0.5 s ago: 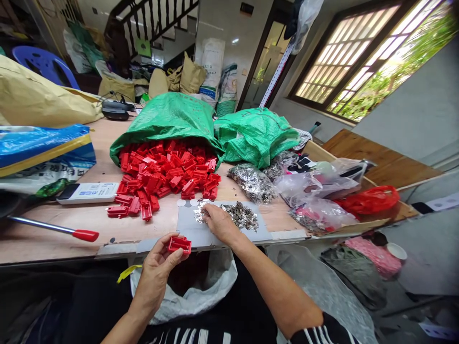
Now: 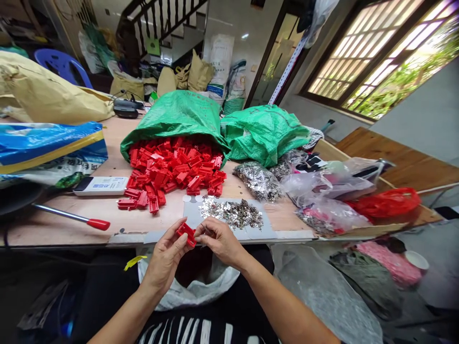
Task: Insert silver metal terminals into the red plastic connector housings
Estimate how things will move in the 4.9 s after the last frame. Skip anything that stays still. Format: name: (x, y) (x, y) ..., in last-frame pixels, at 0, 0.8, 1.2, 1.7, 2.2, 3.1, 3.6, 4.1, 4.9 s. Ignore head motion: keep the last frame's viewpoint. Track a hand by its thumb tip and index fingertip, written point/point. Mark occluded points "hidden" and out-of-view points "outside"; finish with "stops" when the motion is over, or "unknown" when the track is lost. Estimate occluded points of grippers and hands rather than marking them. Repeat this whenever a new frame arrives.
red plastic connector housing: (186, 233) (187, 232) (190, 231) (190, 231) (190, 232) (187, 243) (187, 248) hidden hidden
left hand: (187, 234)/(186, 219) (193, 238)/(192, 225) (194, 237)/(196, 222) (195, 238)/(196, 223) (195, 238)/(196, 224) (189, 239)/(189, 240) (183, 241)/(188, 240) (195, 265)/(194, 255) (180, 244)/(184, 236)
right hand: (197, 237)/(196, 239) (208, 236)/(200, 227) (206, 239)/(200, 236) (205, 238)/(200, 237) (204, 239)/(197, 239) (202, 250)/(193, 234) (197, 250)/(190, 242) (205, 222)/(201, 215) (187, 213)/(186, 197)

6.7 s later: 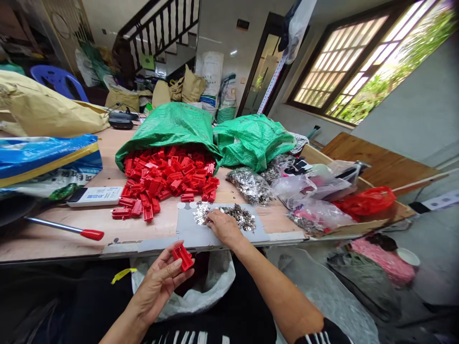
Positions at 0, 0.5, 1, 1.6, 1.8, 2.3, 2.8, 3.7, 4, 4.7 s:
red plastic connector housing: (183, 256) (182, 251) (182, 249) (184, 250) (183, 251) (191, 228) (194, 230) (189, 237) (190, 242) (190, 246)
small yellow-handled screwdriver: hidden hidden (202, 242) (208, 244) (215, 242) hidden hidden (205, 235) (202, 239) (203, 243)
left hand: (182, 258)/(181, 239) (184, 254)/(178, 241) (187, 257)/(183, 237) (185, 255)/(181, 235) (186, 255)/(181, 237) (193, 233)/(196, 220) (190, 233)/(202, 223) (193, 243)/(190, 228) (194, 246)/(193, 231) (194, 250)/(192, 235)
right hand: (208, 223)/(207, 222) (210, 219)/(209, 220) (191, 252)/(194, 247) (194, 248)/(200, 247) (198, 248)/(203, 249) (220, 220)/(219, 220) (215, 224)/(212, 224) (202, 236)/(199, 236) (199, 238)/(196, 241) (200, 244)/(194, 243)

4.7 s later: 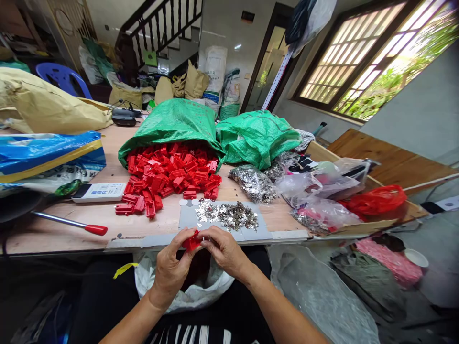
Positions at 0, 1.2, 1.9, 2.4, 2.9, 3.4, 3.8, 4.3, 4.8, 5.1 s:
red plastic connector housing: (192, 243) (194, 246) (195, 245) (194, 256) (190, 254) (178, 240) (182, 239) (183, 240) (186, 243) (183, 235)
small yellow-handled screwdriver: (204, 240) (206, 244) (210, 245) (214, 247) (211, 247) (208, 238) (207, 231) hidden hidden hidden
left hand: (195, 247)/(194, 232) (197, 250)/(197, 235) (197, 249)/(196, 235) (199, 262)/(201, 247) (192, 260)/(187, 246) (183, 245)/(180, 232) (182, 240)/(181, 226) (185, 238)/(184, 225) (188, 243)/(188, 226) (188, 240)/(185, 223)
right hand: (202, 242)/(196, 240) (207, 246)/(205, 248) (207, 238)/(209, 239) (201, 257)/(208, 249) (200, 256)/(205, 250) (202, 224)/(201, 224) (200, 235)/(197, 233) (201, 244)/(194, 245) (197, 253)/(193, 250) (201, 239)/(193, 231)

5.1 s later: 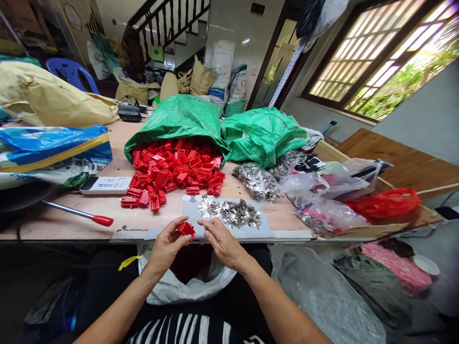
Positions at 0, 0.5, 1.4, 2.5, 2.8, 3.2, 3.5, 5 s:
red plastic connector housing: (186, 229) (185, 228) (185, 230) (187, 246) (186, 248) hidden hidden hidden
red plastic connector housing: (153, 202) (153, 202) (153, 202) (153, 202) (153, 202) (153, 202) (153, 202) (188, 256)
left hand: (191, 235)/(188, 218) (191, 234)/(191, 222) (191, 237)/(190, 225) (184, 237)/(184, 240) (184, 242)/(182, 247) (186, 252)/(186, 248) (179, 247)/(181, 245) (187, 253)/(184, 240)
right hand: (204, 234)/(196, 226) (200, 235)/(197, 234) (198, 236)/(195, 234) (195, 240)/(189, 245) (196, 230)/(187, 232) (178, 220)/(176, 213) (156, 212)/(154, 206) (224, 212)/(222, 210)

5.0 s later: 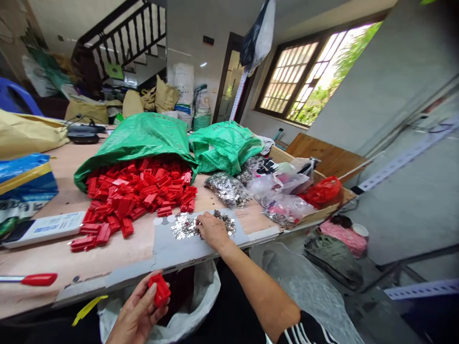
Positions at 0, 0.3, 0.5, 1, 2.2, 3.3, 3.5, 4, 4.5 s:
red plastic connector housing: (160, 290) (160, 287) (160, 285) (160, 281) (166, 283) (169, 294) (167, 282) (161, 272) (154, 265)
small yellow-handled screwdriver: hidden hidden hidden hidden hidden hidden (192, 265) (188, 247) hidden
right hand: (199, 226)/(197, 225) (200, 228)/(199, 227) (197, 228)/(198, 226) (198, 224)/(196, 223) (177, 266)/(174, 270) (177, 284)/(182, 276) (175, 274)/(184, 269) (178, 257)/(179, 253) (174, 245)/(175, 246)

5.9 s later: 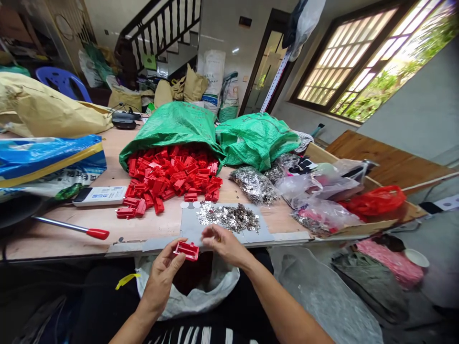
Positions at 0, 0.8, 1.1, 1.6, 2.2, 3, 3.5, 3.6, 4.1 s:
red plastic connector housing: (187, 250) (184, 247) (187, 245) (190, 248) (190, 248) (189, 235) stops
small yellow-handled screwdriver: hidden hidden (215, 229) (214, 236) (212, 241) (199, 240) stops
left hand: (185, 252)/(185, 239) (183, 247)/(183, 235) (191, 250)/(189, 237) (194, 254)/(194, 241) (194, 253)/(195, 240) (190, 241)/(196, 225) (191, 240)/(196, 226) (191, 240)/(197, 227) (191, 243)/(193, 230)
right hand: (203, 241)/(204, 237) (215, 223)/(211, 221) (204, 231)/(203, 232) (198, 240)/(203, 243) (197, 245)/(205, 248) (202, 243)/(200, 241) (201, 243)/(198, 243) (201, 242)/(198, 244) (199, 243)/(196, 241)

